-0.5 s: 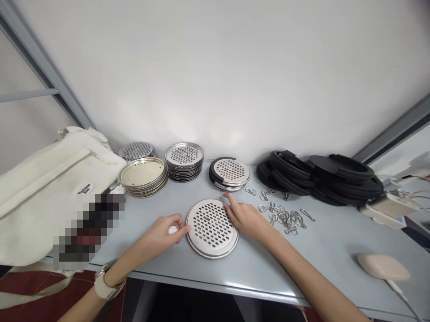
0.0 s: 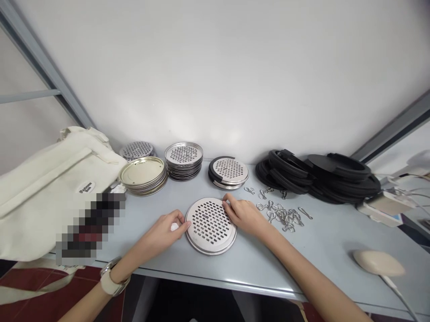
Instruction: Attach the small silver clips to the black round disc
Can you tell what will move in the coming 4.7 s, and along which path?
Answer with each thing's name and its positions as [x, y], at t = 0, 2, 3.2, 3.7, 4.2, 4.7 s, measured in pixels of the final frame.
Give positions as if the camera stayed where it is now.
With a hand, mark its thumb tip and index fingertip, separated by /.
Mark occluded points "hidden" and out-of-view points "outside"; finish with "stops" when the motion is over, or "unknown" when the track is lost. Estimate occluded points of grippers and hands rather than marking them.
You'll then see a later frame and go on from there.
round perforated silver metal disc: [210, 224] [205, 208] [214, 228] stops
black round disc with raised rim: [290, 164] [290, 164] [291, 164] [291, 164] [292, 162] [282, 154]
small white stick: [174, 227] [165, 231] [181, 232] [178, 230] [173, 227] [173, 226]
left hand: [190, 222]/[184, 228] [188, 206]/[185, 211] [196, 225]/[194, 218] [193, 224]/[190, 215] [188, 220]/[184, 228] [188, 216]/[187, 228]
right hand: [225, 202]/[226, 204] [225, 198]/[235, 214] [307, 168]/[304, 167] [307, 166]/[308, 170] [315, 168]/[309, 166] [300, 166]/[293, 160]

